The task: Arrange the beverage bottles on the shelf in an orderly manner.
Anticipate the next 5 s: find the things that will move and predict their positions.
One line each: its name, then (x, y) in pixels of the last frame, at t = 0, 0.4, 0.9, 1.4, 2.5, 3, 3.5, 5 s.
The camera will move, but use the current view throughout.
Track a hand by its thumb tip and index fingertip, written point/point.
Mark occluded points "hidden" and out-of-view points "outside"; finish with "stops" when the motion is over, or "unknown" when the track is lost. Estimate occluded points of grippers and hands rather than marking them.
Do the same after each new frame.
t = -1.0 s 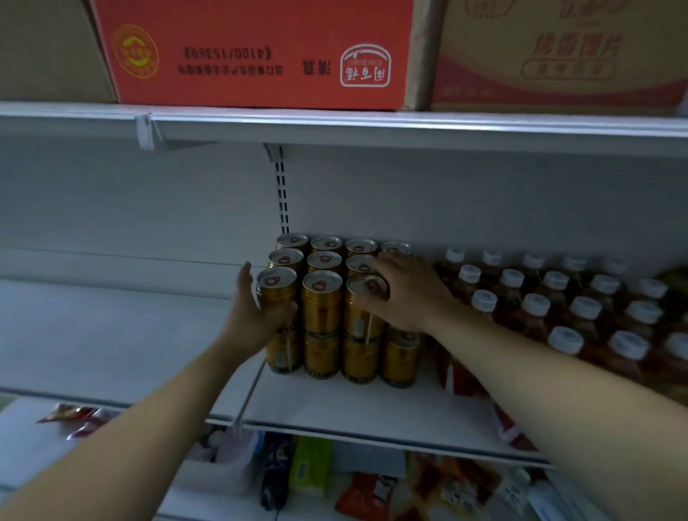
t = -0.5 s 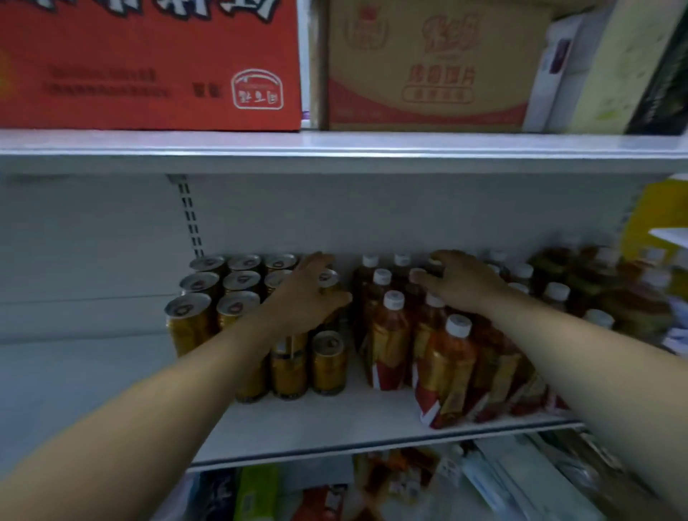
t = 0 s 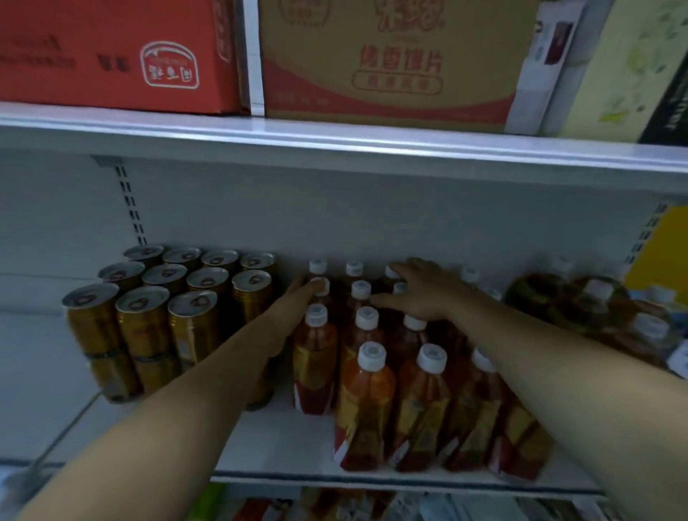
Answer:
small iced tea bottle with white cap: (527, 432) (527, 432) (527, 432) (527, 432) (521, 424) (525, 418) (525, 413) (513, 417)
left hand: (326, 282)/(325, 280) (309, 280)/(328, 294) (321, 314)/(301, 287) (383, 411)/(355, 326) (479, 409)/(449, 347) (474, 403)/(452, 346) (503, 402)/(458, 334) (681, 395)/(627, 321)
right hand: (370, 298)/(389, 263) (370, 291)/(384, 269) (391, 313)/(398, 287) (419, 392)/(421, 329) (521, 413)/(514, 342) (542, 426)/(509, 337) (550, 430)/(517, 321) (639, 315)/(653, 276)

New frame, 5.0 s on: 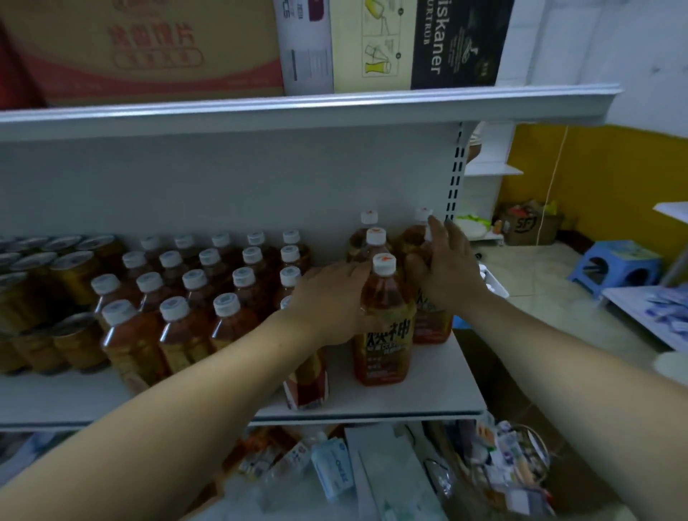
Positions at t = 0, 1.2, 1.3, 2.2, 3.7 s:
small iced tea bottle with white cap: (305, 367) (305, 367) (305, 367) (291, 349) (288, 351)
left hand: (393, 320)/(377, 260) (278, 343)/(279, 264) (261, 344)/(255, 266) (237, 347)/(226, 279) (201, 348)/(180, 285)
right hand: (407, 254)/(433, 217) (352, 307)/(396, 243) (347, 305)/(388, 240) (262, 366)/(282, 292) (252, 353)/(271, 291)

